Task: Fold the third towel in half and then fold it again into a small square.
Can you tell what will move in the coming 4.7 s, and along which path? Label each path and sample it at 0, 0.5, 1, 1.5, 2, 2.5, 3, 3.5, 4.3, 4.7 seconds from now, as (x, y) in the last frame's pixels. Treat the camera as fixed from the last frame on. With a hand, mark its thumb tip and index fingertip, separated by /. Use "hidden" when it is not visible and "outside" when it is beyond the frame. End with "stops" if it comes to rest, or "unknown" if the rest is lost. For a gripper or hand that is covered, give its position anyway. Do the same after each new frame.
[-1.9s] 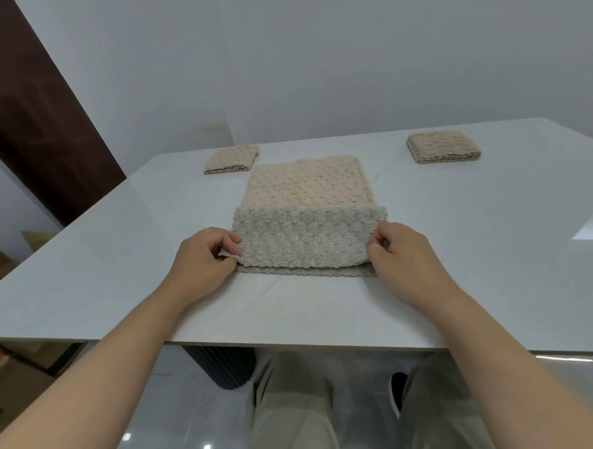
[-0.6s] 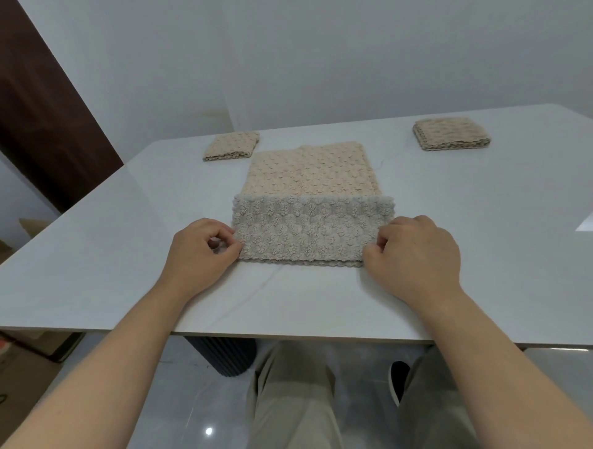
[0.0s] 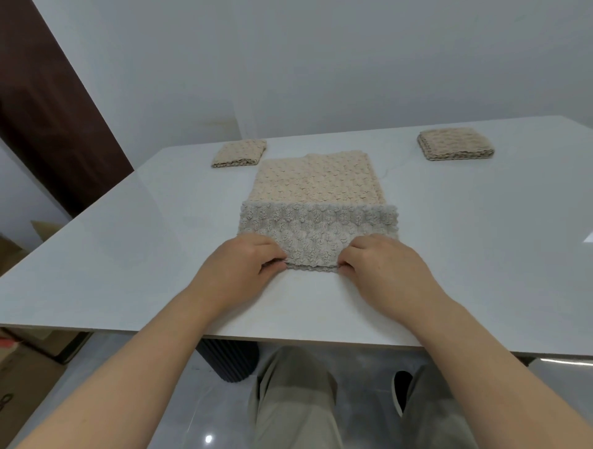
gray textured towel: (318, 235) (322, 257) (320, 260) (320, 263) (318, 262) (317, 261) (319, 260) (319, 241) (315, 141) (310, 140)
left hand: (285, 263)/(283, 258) (288, 278)/(285, 282) (309, 236)/(308, 221) (312, 249)/(310, 226) (275, 246)/(261, 226) (245, 233)/(246, 241) (246, 227)/(241, 227) (232, 202)/(235, 212) (276, 77)/(276, 87) (301, 91)/(290, 85)
right hand: (343, 266)/(346, 268) (371, 289)/(366, 289) (326, 247)/(326, 233) (322, 254)/(327, 229) (358, 245)/(380, 224) (395, 237)/(390, 237) (386, 228)/(389, 231) (387, 204)/(390, 206) (347, 82)/(336, 61) (327, 100)/(322, 101)

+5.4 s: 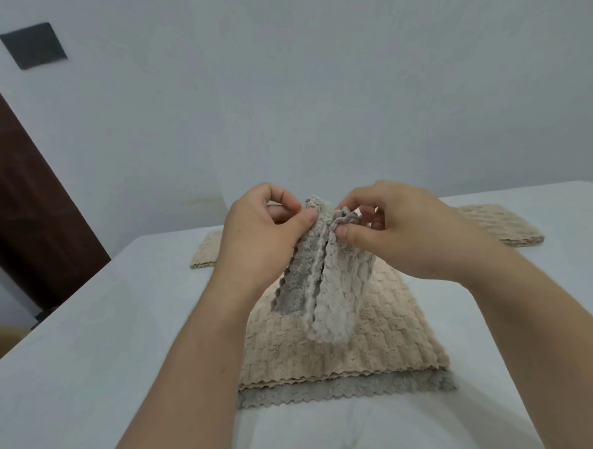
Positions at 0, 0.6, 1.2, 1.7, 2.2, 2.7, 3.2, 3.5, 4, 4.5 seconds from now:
gray textured towel: (326, 270) (327, 269) (349, 266) (342, 259) (329, 243) (320, 234) (325, 236) (338, 239) (328, 225) (304, 218)
left hand: (313, 210)/(297, 211) (326, 202)/(318, 197) (372, 238)/(341, 217) (341, 203)/(331, 222) (311, 178)/(317, 193) (285, 172)/(283, 202) (290, 180)/(290, 208) (306, 194)/(288, 185) (307, 198)/(302, 189) (273, 199)/(263, 195)
right hand: (336, 225)/(335, 222) (333, 222)/(338, 201) (339, 208)/(356, 206) (348, 189)/(358, 197) (360, 200)/(383, 236) (365, 187)/(366, 217) (357, 185)/(369, 197) (365, 189)/(382, 185) (365, 179)/(367, 192) (326, 235)/(336, 192)

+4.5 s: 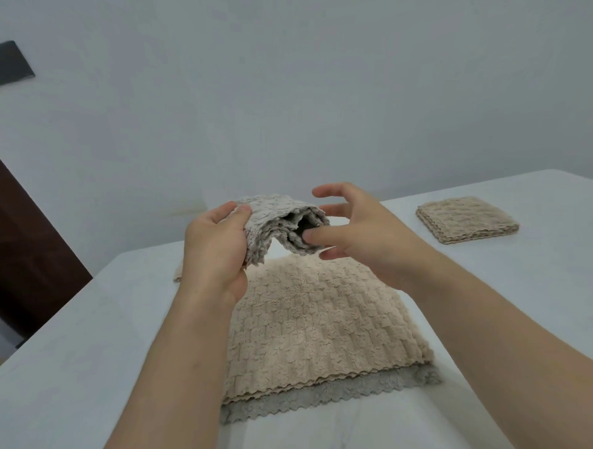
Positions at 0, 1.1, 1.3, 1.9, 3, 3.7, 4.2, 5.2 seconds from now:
gray textured towel: (281, 222) (313, 226) (322, 228) (323, 239) (323, 273) (321, 275) (122, 349) outside
left hand: (247, 206)/(239, 202) (303, 203)/(300, 171) (306, 208)/(302, 176) (307, 228)/(284, 225) (268, 227)/(279, 247) (291, 243)/(267, 237) (115, 328)/(111, 328) outside/(14, 354)
right hand: (302, 238)/(310, 194) (342, 198)/(323, 232) (348, 188)/(338, 230) (355, 190)/(361, 220) (353, 207)/(350, 228) (348, 216)/(349, 239) (157, 332)/(168, 312) (20, 391)/(37, 369)

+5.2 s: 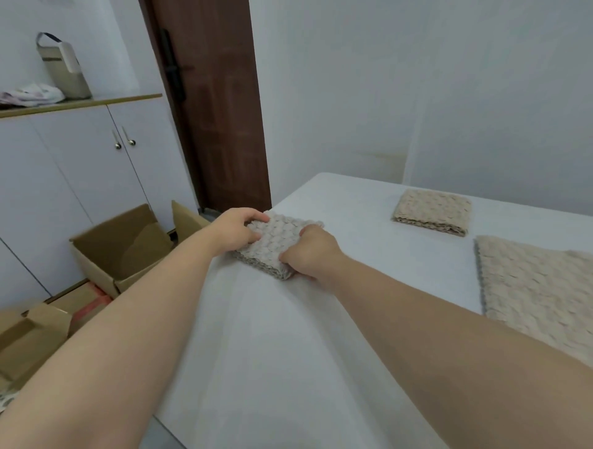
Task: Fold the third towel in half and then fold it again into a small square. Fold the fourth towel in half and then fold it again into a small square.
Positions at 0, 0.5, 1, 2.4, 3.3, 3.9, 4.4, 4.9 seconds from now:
beige textured towel: (551, 296) (551, 296) (551, 296) (551, 296) (489, 299) (492, 298) (493, 295) (488, 289)
left hand: (259, 236)/(269, 220) (276, 226)/(286, 215) (280, 232)/(284, 216) (498, 262)/(522, 249) (508, 283)/(493, 295) (506, 284)/(498, 282) (521, 286)/(507, 266) (517, 295)/(506, 267)
right hand: (287, 252)/(294, 241) (273, 239)/(299, 215) (273, 263)/(303, 227) outside/(577, 257) outside outside outside outside

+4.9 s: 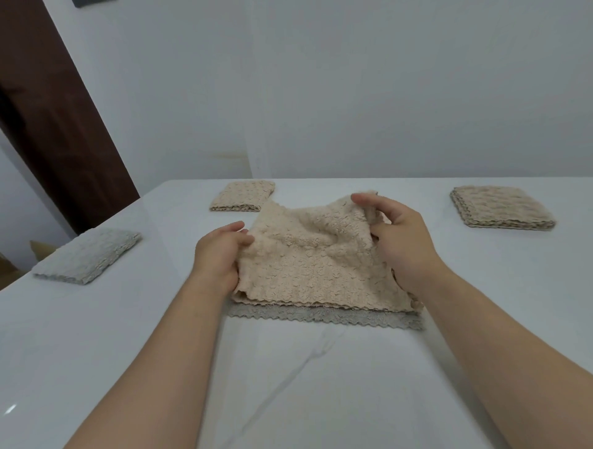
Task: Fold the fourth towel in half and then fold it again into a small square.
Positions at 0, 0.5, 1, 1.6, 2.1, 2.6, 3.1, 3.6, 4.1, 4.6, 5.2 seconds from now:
beige textured towel: (315, 248) (318, 248) (319, 254) (331, 286) (330, 287) (329, 280) (329, 274) (329, 272) (326, 283) stops
left hand: (250, 244)/(246, 227) (261, 244)/(268, 216) (251, 225)/(267, 199) (266, 238)/(261, 216) (249, 250)/(258, 222) (259, 226)/(251, 207) (250, 227)/(249, 223) (256, 249)/(258, 241) (240, 339)/(246, 336) (250, 353)/(253, 352) (250, 342)/(240, 356)
right hand: (372, 230)/(353, 198) (365, 220)/(363, 192) (375, 213)/(365, 189) (371, 231)/(372, 241) (383, 231)/(366, 230) (393, 229)/(388, 194) (402, 222)/(384, 217) (409, 240)/(409, 238) (437, 334)/(435, 325) (433, 339)/(434, 335) (428, 334)/(426, 325)

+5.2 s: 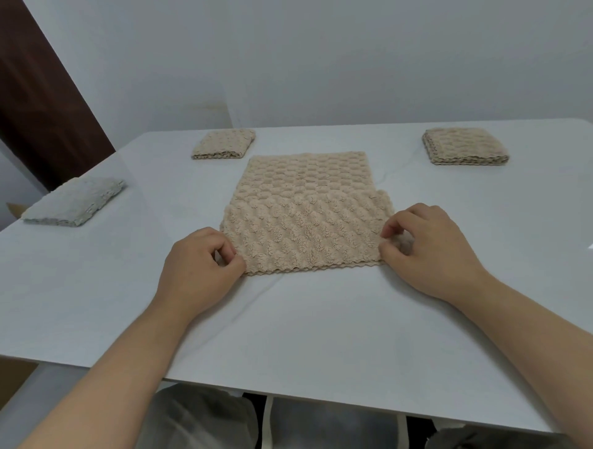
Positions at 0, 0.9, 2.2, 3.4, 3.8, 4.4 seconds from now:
beige textured towel: (309, 231) (309, 231) (305, 299) (307, 296) stops
left hand: (237, 261)/(229, 269) (254, 268)/(262, 262) (255, 319)/(226, 333) (261, 267)/(242, 237) (269, 261)/(256, 223) (257, 270)/(248, 239)
right hand: (387, 246)/(386, 239) (373, 255)/(373, 259) (350, 333)/(385, 355) (355, 277)/(380, 247) (330, 267)/(346, 232) (342, 277)/(361, 247)

